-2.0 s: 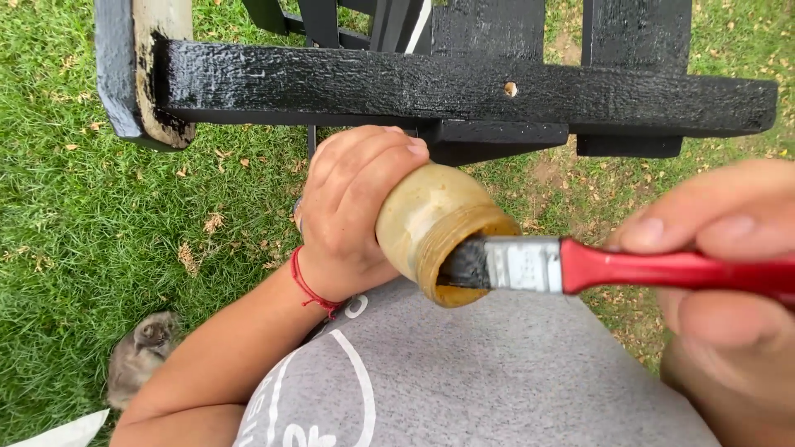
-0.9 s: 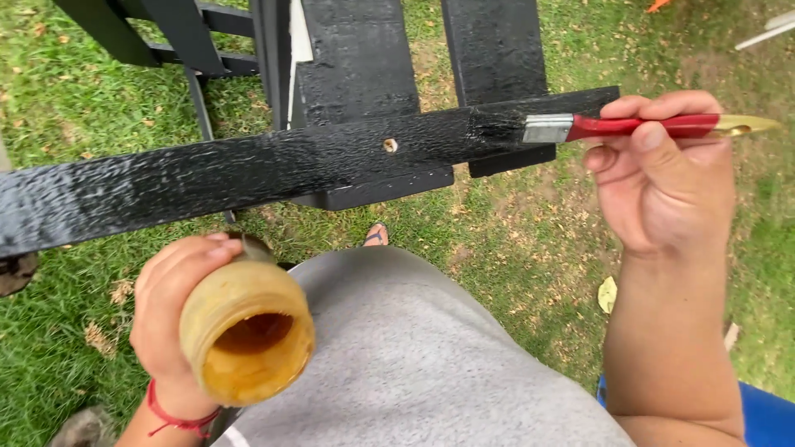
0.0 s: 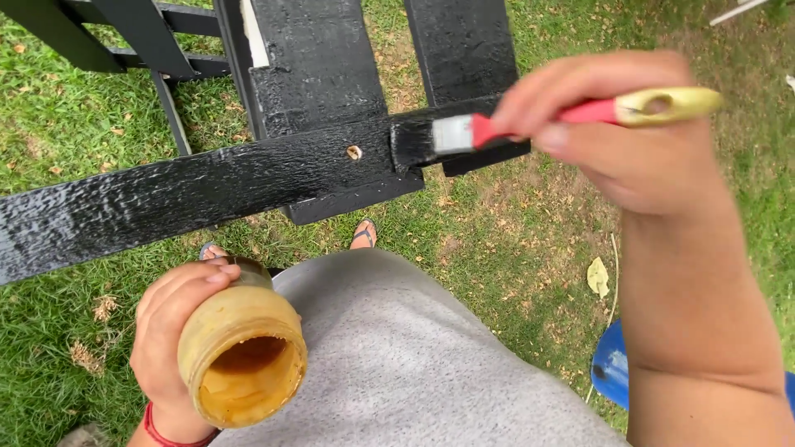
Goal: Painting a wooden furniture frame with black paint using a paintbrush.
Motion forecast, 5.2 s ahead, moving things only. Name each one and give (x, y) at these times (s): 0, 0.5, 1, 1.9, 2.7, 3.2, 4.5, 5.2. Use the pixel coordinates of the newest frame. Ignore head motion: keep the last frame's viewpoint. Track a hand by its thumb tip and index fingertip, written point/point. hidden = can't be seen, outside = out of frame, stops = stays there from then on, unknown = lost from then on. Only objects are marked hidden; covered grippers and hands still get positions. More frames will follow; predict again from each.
red-handled paintbrush: (534, 120) (532, 91) (662, 74) (687, 77) (641, 83) (732, 59) (693, 110) (656, 125)
yellow-stained glass jar: (242, 344) (252, 351) (248, 348) (266, 352) (274, 346) (273, 357) (320, 342) (307, 337)
left hand: (238, 313)/(222, 281) (234, 317)/(236, 287) (294, 327)/(232, 285) (328, 342)/(259, 291) (337, 343)/(270, 284) (339, 346)/(271, 291) (370, 337)/(317, 283) (362, 329)/(311, 280)
right hand: (542, 138)/(533, 129) (529, 106)/(510, 93) (657, 74)/(623, 86) (670, 83)/(647, 90) (661, 60)/(659, 65) (755, 39)/(752, 35) (706, 87)/(704, 111) (652, 113)/(655, 140)

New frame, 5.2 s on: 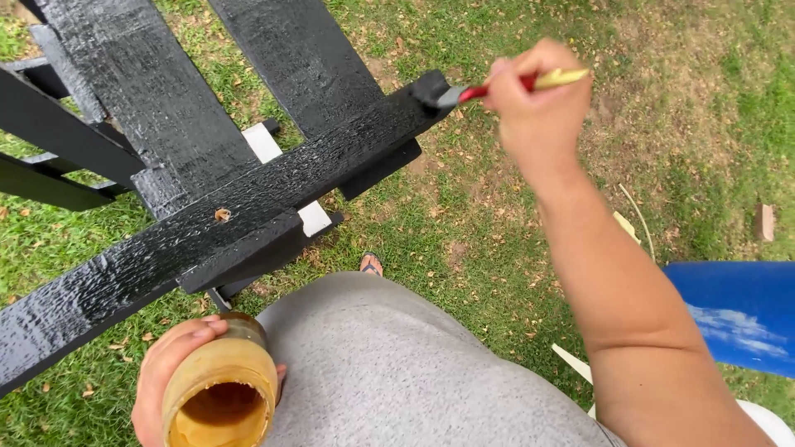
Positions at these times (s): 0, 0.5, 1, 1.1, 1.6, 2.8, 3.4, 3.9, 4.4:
red-handled paintbrush: (497, 87) (522, 119) (506, 138) (509, 130) (510, 146) (472, 83) (339, 144) (432, 77) (273, 151)
yellow-stained glass jar: (221, 382) (229, 381) (243, 380) (242, 378) (252, 383) (245, 396) (246, 403) (232, 417) (218, 428)
left hand: (284, 360)/(211, 330) (289, 359)/(220, 326) (301, 357)/(232, 324) (301, 356)/(232, 323) (310, 358)/(245, 322) (305, 373)/(236, 335) (295, 383)/(231, 343) (247, 389)/(216, 356) (242, 408)/(207, 369)
right hand: (493, 78)/(498, 101) (537, 95)/(536, 112) (504, 118)/(509, 141) (523, 117)/(524, 139) (528, 127)/(524, 148) (467, 55)/(477, 80) (327, 114)/(336, 118) (428, 40)/(433, 76) (258, 102)/(293, 142)

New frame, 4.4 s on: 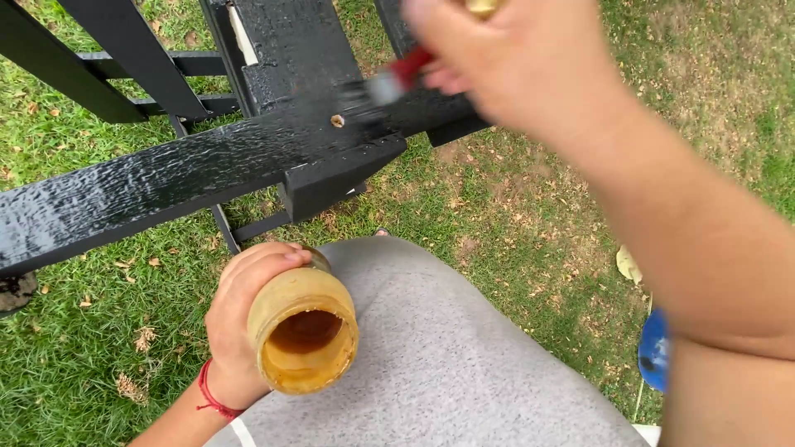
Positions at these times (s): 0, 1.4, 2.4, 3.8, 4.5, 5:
red-handled paintbrush: (416, 60) (325, 129) (300, 100) (80, 189) outside outside
yellow-stained glass jar: (302, 320) outside outside outside outside outside
left hand: (324, 308)/(299, 263) outside outside outside outside outside
right hand: (428, 0)/(435, 56) (333, 100)/(318, 113) (304, 61)/(325, 124) (84, 120)/(70, 174) outside outside

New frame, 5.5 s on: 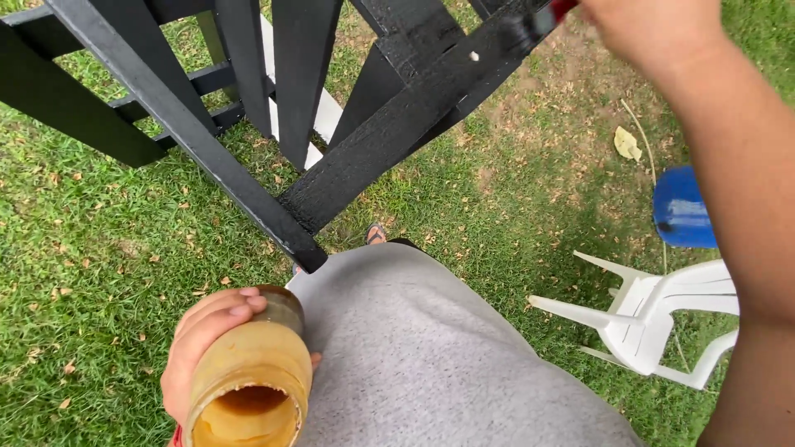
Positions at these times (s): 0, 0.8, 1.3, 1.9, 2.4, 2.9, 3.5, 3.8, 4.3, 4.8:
red-handled paintbrush: (559, 9) outside outside outside outside outside outside outside outside (654, 63)
yellow-stained glass jar: (252, 372) (266, 371) (290, 350) (424, 277) (544, 215) (565, 215) (543, 245) (410, 285) (253, 306) (360, 316)
left hand: (321, 352)/(248, 312) (330, 362)/(254, 314) (349, 358)/(279, 308) (466, 283)/(404, 252) (568, 214)/(528, 176) (583, 210)/(549, 175) (526, 222)/(516, 201) (466, 271)/(404, 218) (254, 325)/(254, 300) (370, 343)/(371, 274)
right hand: (544, 1)/(540, 38) outside outside outside outside outside outside outside outside (681, 59)/(693, 58)

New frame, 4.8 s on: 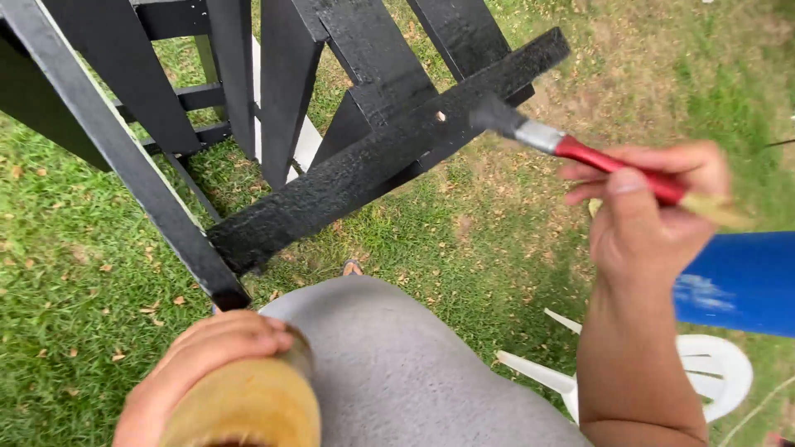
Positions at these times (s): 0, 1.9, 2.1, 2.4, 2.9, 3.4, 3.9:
red-handled paintbrush: (596, 159) hidden (531, 340) (549, 339) (539, 349) (582, 252) (554, 197)
yellow-stained glass jar: (246, 400) (410, 325) (411, 323) (412, 314) (416, 313) (406, 294) (390, 356)
left hand: (239, 443)/(280, 343) (409, 303)/(392, 266) (409, 304)/(394, 264) (412, 297)/(395, 257) (415, 299)/(398, 256) (417, 301)/(386, 240) (399, 344)/(382, 288)

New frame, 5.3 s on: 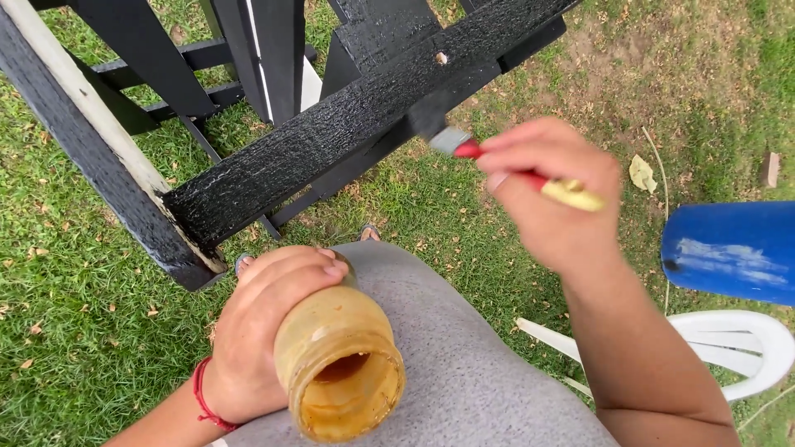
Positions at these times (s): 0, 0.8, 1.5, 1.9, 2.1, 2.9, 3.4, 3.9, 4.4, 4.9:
red-handled paintbrush: (499, 161) (549, 106) (572, 92) (555, 108) (588, 42) (606, 51) (496, 102) (544, 80) (457, 62) outside
yellow-stained glass jar: (338, 353) (330, 349) (330, 344) (339, 345) (342, 351) (335, 355) (339, 357) (337, 359) (340, 364) (331, 369)
left hand: (353, 337)/(335, 274) (343, 337)/(331, 273) (345, 331)/(333, 271) (356, 333)/(343, 273) (355, 338)/(347, 279) (351, 340)/(335, 281) (357, 345)/(341, 282) (360, 355)/(340, 285) (361, 351)/(343, 289) (355, 357)/(331, 292)
right hand: (486, 172)/(484, 167) (539, 106)/(537, 104) (566, 90)/(563, 97) (558, 101)/(554, 99) (583, 50)/(562, 45) (585, 50)/(571, 57) (479, 119)/(472, 99) (527, 101)/(528, 86) (461, 74)/(430, 53) outside

